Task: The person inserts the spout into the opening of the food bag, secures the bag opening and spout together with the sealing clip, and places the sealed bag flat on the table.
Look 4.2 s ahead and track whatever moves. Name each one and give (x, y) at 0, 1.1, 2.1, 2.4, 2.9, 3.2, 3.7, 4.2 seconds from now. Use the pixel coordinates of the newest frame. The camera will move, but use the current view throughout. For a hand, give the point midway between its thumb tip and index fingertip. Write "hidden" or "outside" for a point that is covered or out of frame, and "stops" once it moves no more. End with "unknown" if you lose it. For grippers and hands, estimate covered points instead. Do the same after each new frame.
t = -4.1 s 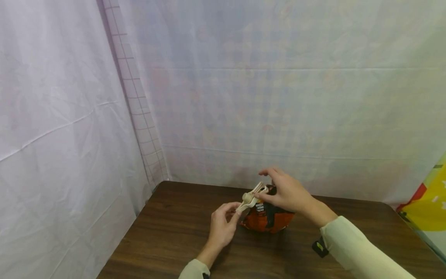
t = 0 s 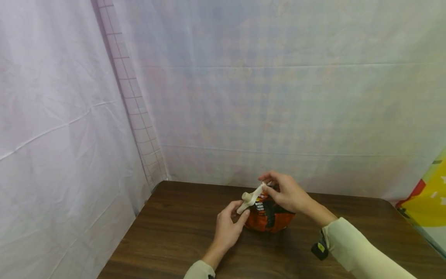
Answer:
right hand: (265, 183) (280, 186) (293, 207) stops

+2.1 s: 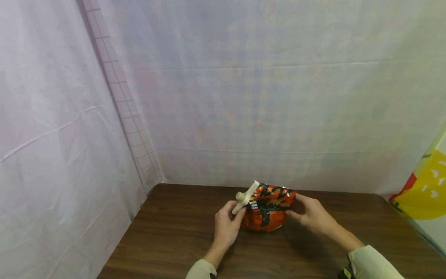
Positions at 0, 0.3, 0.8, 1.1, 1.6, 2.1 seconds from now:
orange snack bag: (268, 208) (267, 209) (266, 208) (265, 210) (264, 213) (263, 217)

